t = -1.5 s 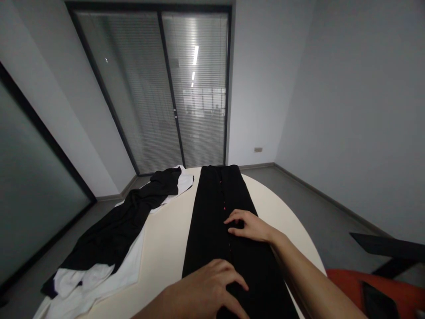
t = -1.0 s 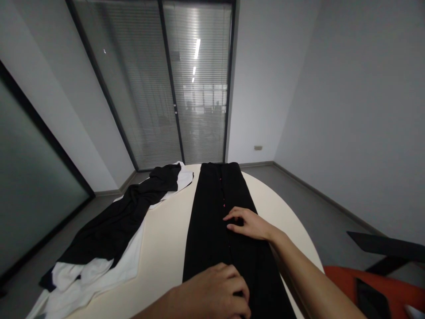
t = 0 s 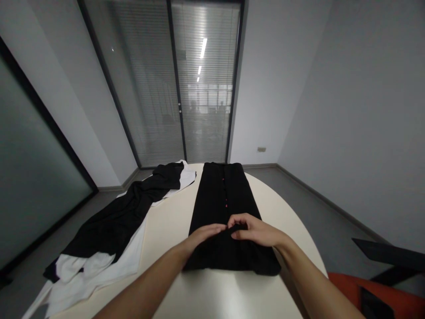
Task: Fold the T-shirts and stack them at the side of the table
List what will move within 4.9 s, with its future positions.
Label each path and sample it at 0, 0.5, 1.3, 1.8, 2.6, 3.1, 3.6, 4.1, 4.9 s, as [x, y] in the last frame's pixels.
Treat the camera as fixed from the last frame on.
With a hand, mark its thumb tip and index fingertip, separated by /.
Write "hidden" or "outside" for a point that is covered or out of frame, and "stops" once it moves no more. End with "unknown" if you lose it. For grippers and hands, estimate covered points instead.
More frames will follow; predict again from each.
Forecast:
black buttoned shirt: [226, 215] [228, 208] [226, 207] [227, 204] [225, 200] [220, 235] [221, 242] [221, 243] [221, 226]
right hand: [231, 236]/[229, 233] [237, 204]/[235, 205] [245, 214]/[242, 195] [248, 199]/[254, 187] [233, 235]/[223, 233] [230, 310]/[220, 297] [235, 237]/[236, 231] [240, 238]/[237, 234] [235, 199]/[232, 192]

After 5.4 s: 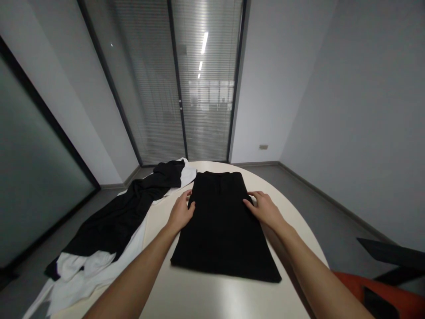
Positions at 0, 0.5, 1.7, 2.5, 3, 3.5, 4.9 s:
black buttoned shirt: [221, 225] [220, 225] [218, 238] [220, 241] [221, 241] [221, 242] [221, 238]
left hand: [194, 202]/[192, 190] [192, 203]/[191, 194] [202, 225]/[203, 217] [197, 212]/[198, 209] [192, 204]/[194, 193] [191, 204]/[190, 201] [194, 197]/[191, 194]
right hand: [245, 199]/[245, 194] [229, 221]/[231, 220] outside/[223, 310] [242, 212]/[238, 208] [244, 204]/[238, 195] [246, 203]/[246, 200] [247, 196]/[244, 194]

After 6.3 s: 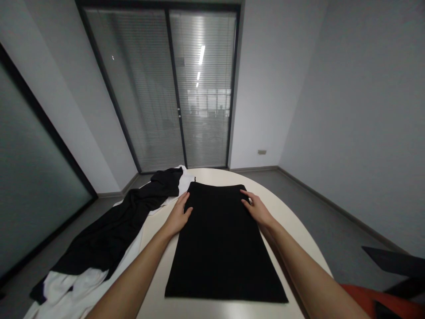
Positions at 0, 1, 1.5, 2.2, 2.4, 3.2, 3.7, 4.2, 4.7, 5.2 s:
left hand: [191, 208]/[191, 194] [192, 208]/[192, 196] [196, 214]/[206, 205] [194, 210]/[199, 205] [199, 215]/[202, 207] [208, 221]/[217, 214] [200, 219]/[204, 209] [189, 206]/[196, 202] [193, 208]/[193, 196] [190, 209]/[191, 203]
right hand: [243, 200]/[239, 191] [241, 199]/[239, 190] [240, 202]/[235, 191] [239, 209]/[234, 202] [240, 211]/[238, 207] [240, 215]/[237, 209] [248, 208]/[243, 202] [250, 203]/[244, 200] [243, 202]/[243, 195] [244, 203]/[242, 199]

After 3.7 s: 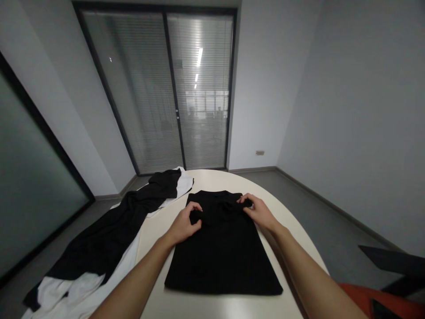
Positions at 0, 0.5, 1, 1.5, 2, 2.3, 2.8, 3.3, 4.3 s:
left hand: [198, 221]/[202, 211] [187, 208]/[194, 203] [191, 210]/[191, 198] [188, 211]/[189, 204] [184, 240]/[183, 223] [164, 294]/[184, 241] [166, 285]/[185, 250] [164, 302]/[176, 271] unknown
right hand: [246, 209]/[241, 203] [247, 204]/[241, 201] [241, 203]/[241, 196] [242, 204]/[240, 200] [242, 206]/[241, 202] [243, 209]/[243, 205] [259, 270]/[256, 252] [272, 294]/[272, 279] [214, 252]/[209, 235]

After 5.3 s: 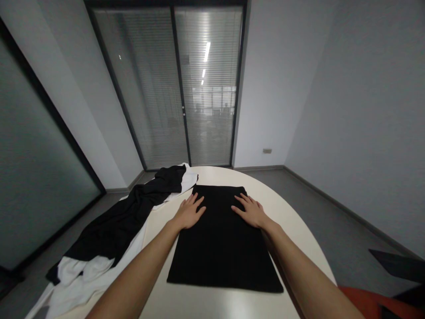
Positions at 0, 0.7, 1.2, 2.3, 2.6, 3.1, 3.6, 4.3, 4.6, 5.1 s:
black buttoned shirt: [222, 237] [221, 235] [223, 236] [221, 235] [221, 255] [221, 256] [222, 254] stops
left hand: [204, 207]/[203, 197] [194, 193]/[193, 186] [193, 196]/[201, 189] [187, 194]/[188, 190] [177, 239]/[182, 230] [172, 277]/[182, 259] [182, 221]/[187, 210] [183, 223]/[188, 218] [185, 219]/[188, 219] [185, 219]/[188, 219]
right hand: [233, 206]/[235, 197] [237, 199]/[238, 196] [241, 193]/[245, 191] [250, 195]/[246, 192] [265, 249]/[254, 237] [272, 284]/[259, 261] [262, 234]/[251, 219] [256, 232]/[247, 219] [256, 222]/[247, 221] [254, 231]/[246, 220]

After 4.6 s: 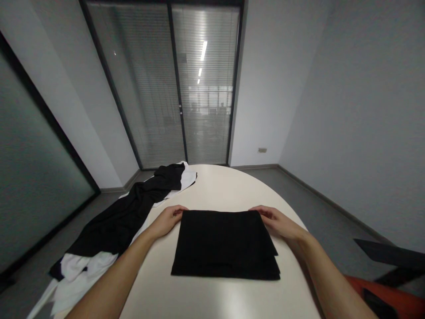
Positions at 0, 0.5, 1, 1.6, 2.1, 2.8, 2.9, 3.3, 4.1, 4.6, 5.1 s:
black buttoned shirt: [224, 244] [224, 243] [223, 243] [223, 241] [224, 241] [220, 237] [219, 236] [213, 236] [226, 233] [226, 232] [228, 224]
left hand: [188, 214]/[190, 214] [187, 214]/[190, 214] [187, 215]/[190, 212] [188, 209]/[192, 211] [200, 249]/[207, 216] [190, 227]/[192, 214] [190, 237]/[192, 220] [194, 222]/[193, 222] [209, 235]/[210, 217] [214, 241]/[216, 216] [217, 262]/[223, 225]
right hand: [254, 214]/[246, 214] [253, 223]/[245, 214] [250, 218]/[244, 213] [253, 214]/[246, 215] [251, 225]/[245, 209] [244, 204]/[237, 190] [236, 197]/[228, 183] [228, 191]/[229, 185] [232, 198]/[238, 206] [230, 201]/[238, 208] [234, 197]/[239, 201]

